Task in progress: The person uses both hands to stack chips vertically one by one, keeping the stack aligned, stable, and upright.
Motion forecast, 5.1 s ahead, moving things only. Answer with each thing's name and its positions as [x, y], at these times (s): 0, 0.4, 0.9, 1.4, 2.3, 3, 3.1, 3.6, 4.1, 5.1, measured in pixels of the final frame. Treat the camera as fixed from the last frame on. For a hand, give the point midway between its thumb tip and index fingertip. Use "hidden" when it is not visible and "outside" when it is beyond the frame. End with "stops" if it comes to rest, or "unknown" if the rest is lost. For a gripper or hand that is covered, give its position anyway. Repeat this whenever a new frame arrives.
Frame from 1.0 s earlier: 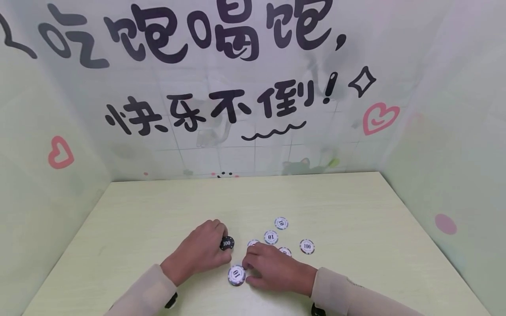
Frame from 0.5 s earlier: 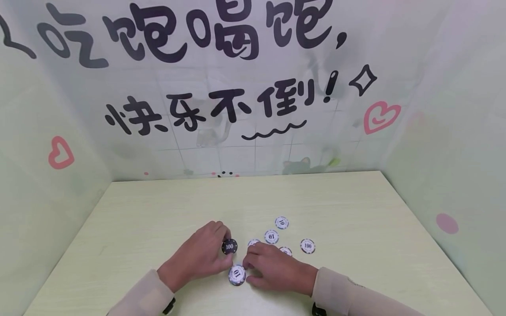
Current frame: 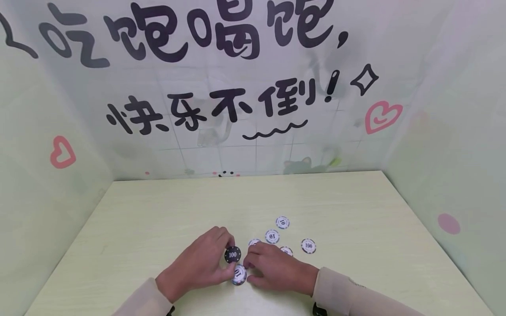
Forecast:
black 100 poker chip: [232, 255] [234, 263] [235, 269] [237, 271] stops
left hand: [225, 255] [226, 263] [228, 270] [230, 272] [230, 272] [224, 277] stops
right hand: [240, 273] [240, 273] [240, 273] [240, 273] [240, 273] [254, 275] [259, 271] [281, 255] stops

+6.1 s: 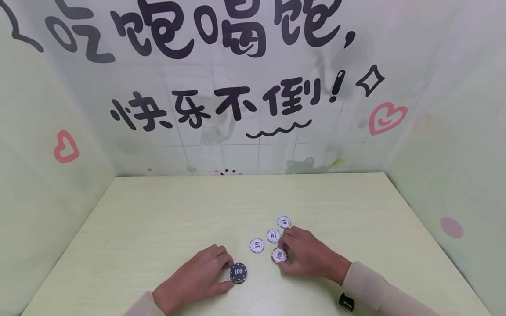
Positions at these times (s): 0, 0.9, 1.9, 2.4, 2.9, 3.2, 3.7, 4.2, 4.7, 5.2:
white 100 poker chip: [279, 255] [271, 258] [262, 260] [258, 262] [253, 263] [249, 265] [243, 267] [239, 270] stops
right hand: [275, 256] [266, 259] [257, 262] [252, 262] [248, 264] [245, 265] [239, 268] [235, 271] [235, 269] [253, 250]

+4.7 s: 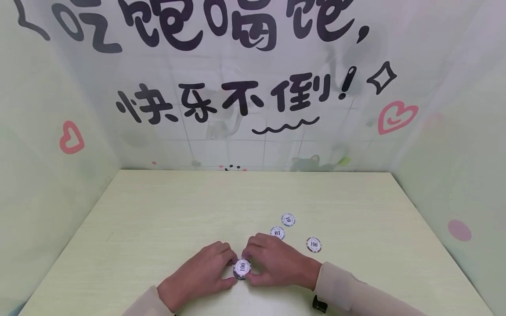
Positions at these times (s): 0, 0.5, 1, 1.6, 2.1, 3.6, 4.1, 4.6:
white 10 poker chip: [277, 233] [278, 233] [278, 234] [278, 232] [278, 233] [272, 242] [264, 249] [253, 257]
right hand: [239, 266] [258, 247] [271, 236] [272, 234] [273, 235] [266, 244] [258, 250] [247, 258]

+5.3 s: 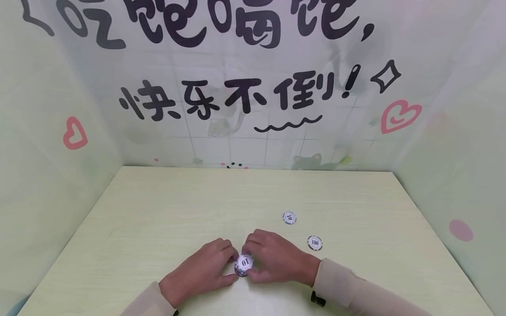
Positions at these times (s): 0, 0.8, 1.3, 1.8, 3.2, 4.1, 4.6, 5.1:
white 10 poker chip: [261, 239] [261, 239] [261, 239] [262, 239] [263, 242] [266, 244] [263, 247] [256, 254]
right hand: [239, 263] [238, 262] [250, 241] [255, 240] [257, 242] [259, 245] [255, 247] [248, 255]

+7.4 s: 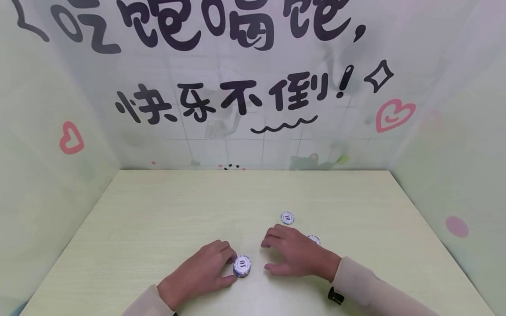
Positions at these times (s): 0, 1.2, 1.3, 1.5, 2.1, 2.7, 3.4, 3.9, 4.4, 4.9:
white 100 poker chip: [314, 240] [313, 242] [313, 242] [313, 242] [313, 241] [305, 240] [291, 241] [284, 242] [279, 245] [274, 247]
right hand: [258, 256] [307, 244] [307, 244] [307, 243] [307, 242] [298, 242] [287, 244] [280, 244] [274, 245] [270, 248]

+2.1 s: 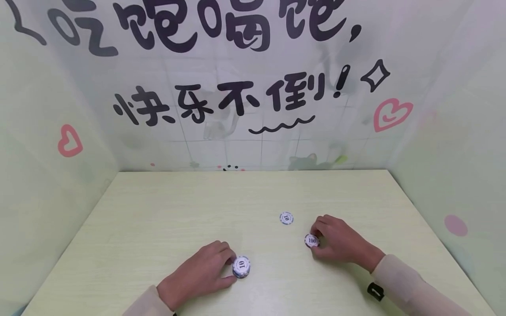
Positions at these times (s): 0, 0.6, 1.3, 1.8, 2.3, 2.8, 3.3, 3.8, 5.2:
white 100 poker chip: [311, 241] [303, 240] [289, 241] [283, 242] [277, 245] [273, 247] [266, 250] [256, 255] [241, 265]
right hand: [306, 242] [297, 242] [286, 244] [278, 244] [273, 246] [269, 248] [261, 251] [250, 257] [250, 254]

